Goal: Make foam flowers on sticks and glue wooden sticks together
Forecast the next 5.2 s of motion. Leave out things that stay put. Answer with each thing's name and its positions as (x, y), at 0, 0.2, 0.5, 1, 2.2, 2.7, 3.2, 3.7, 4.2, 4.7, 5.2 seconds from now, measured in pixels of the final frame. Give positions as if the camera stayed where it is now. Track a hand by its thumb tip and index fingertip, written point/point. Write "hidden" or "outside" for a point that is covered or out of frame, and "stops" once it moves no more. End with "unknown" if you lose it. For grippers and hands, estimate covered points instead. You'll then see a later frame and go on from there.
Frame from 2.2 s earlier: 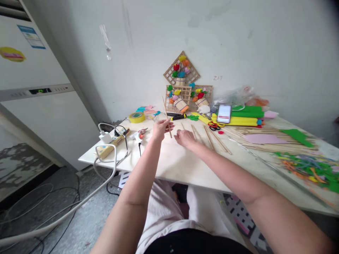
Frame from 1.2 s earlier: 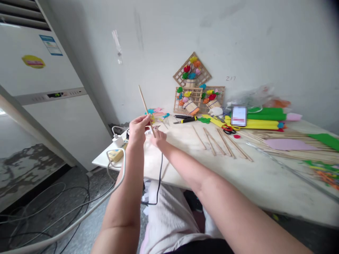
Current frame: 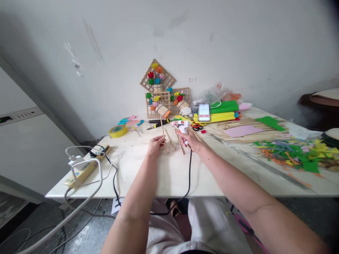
wooden stick: (163, 130) (166, 133) (169, 137) stops
white hot glue gun: (182, 127) (184, 126) (188, 123) stops
left hand: (166, 137)/(166, 137) (168, 138)/(168, 138) (171, 140)/(170, 140) (173, 142)/(172, 142) stops
right hand: (178, 133)/(180, 136) (179, 129)/(179, 133) (187, 122)/(182, 130) (190, 121)/(182, 130) (190, 120)/(183, 129) (189, 120)/(183, 130) (189, 120)/(183, 130) (183, 123)/(183, 130) stops

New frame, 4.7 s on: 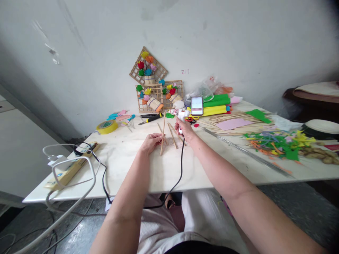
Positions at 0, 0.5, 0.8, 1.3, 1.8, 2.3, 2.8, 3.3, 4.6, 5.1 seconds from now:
white hot glue gun: (180, 116) (179, 116) (179, 116) (178, 116) (178, 116) (177, 117) (176, 118) (175, 118) (173, 120) (173, 121)
right hand: (176, 117)/(177, 125) (176, 117)/(176, 125) (175, 118)/(176, 125) (175, 118)/(175, 126) (174, 119)/(175, 127) (173, 119)/(175, 128) (173, 120)/(174, 129) (172, 121)/(173, 130) (169, 123)/(171, 132) (169, 125)/(170, 132)

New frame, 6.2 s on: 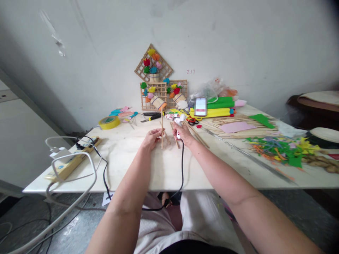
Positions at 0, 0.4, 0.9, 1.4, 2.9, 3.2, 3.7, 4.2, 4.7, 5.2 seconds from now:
wooden stick: (162, 128) (161, 127) (160, 126) (159, 126) (157, 125) (156, 124) stops
white hot glue gun: (177, 120) (176, 120) (175, 121) (175, 121) (172, 123) stops
left hand: (164, 131)/(165, 131) (163, 131)/(165, 130) (162, 130)/(164, 130) (162, 129)/(163, 130) (160, 128)/(160, 127) (159, 128)/(159, 126) stops
right hand: (173, 122)/(174, 131) (173, 123)/(174, 133) (171, 124)/(173, 134) (170, 125)/(173, 134) (168, 127)/(171, 137) (168, 127)/(171, 136) (167, 128)/(170, 138) stops

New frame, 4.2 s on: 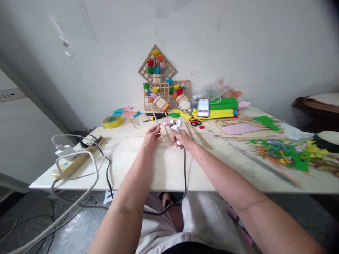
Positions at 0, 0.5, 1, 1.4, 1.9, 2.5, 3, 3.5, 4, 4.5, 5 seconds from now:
wooden stick: (158, 124) (157, 124) (157, 124) (155, 124) (155, 124) (155, 124) (155, 124) (154, 124) (153, 124) stops
left hand: (161, 128)/(161, 126) (160, 128)/(160, 126) (160, 128)/(159, 126) (159, 127)/(158, 125) (158, 126)/(157, 125) (158, 127)/(157, 124) (157, 127)/(157, 124) (156, 127)/(156, 124) (155, 126)/(155, 124) (154, 126)/(154, 124) (153, 126)/(152, 123)

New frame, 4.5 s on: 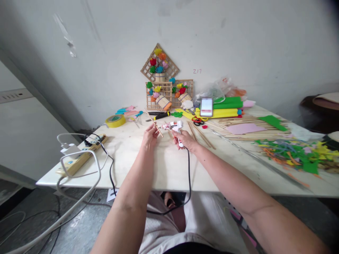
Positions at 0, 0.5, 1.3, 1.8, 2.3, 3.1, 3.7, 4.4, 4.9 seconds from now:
wooden stick: (154, 123) (153, 123) (150, 122) (149, 121) (148, 121) (145, 121) (144, 121) (140, 117) (154, 119)
white hot glue gun: (175, 127) (175, 127) (174, 128) (174, 129) (173, 129) (172, 131) (172, 131) (161, 143) (166, 147)
left hand: (157, 125)/(156, 123) (155, 126)/(155, 122) (153, 125)/(152, 122) (152, 125)/(151, 122) (151, 124)/(150, 122) (150, 124)/(148, 122) (148, 124)/(147, 122) (143, 118)/(141, 115) (156, 119)/(154, 115)
right hand: (171, 131)/(174, 137) (171, 131)/(174, 138) (170, 132)/(175, 139) (170, 133)/(174, 140) (169, 134)/(173, 139) (169, 135)/(173, 141) (169, 136)/(173, 140) (162, 148)/(166, 142) (169, 136)/(170, 138)

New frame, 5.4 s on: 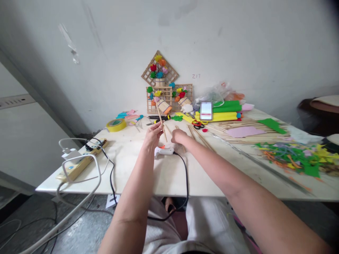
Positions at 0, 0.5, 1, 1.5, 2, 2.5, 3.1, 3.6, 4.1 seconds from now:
wooden stick: (160, 119) (172, 123) (171, 122) (171, 121) (171, 121) (172, 121) (173, 120) (176, 120) (177, 121)
wooden stick: (175, 127) (181, 114) (179, 118) (177, 119) (177, 120) (178, 120) (179, 119) (183, 120) (186, 121)
left hand: (164, 125)/(164, 121) (174, 125)/(175, 122) (174, 125)/(174, 121) (174, 125)/(174, 122) (175, 125)/(174, 122) (175, 125)/(175, 122) (177, 126)/(177, 123) (180, 127)/(180, 124) (179, 128)/(180, 124)

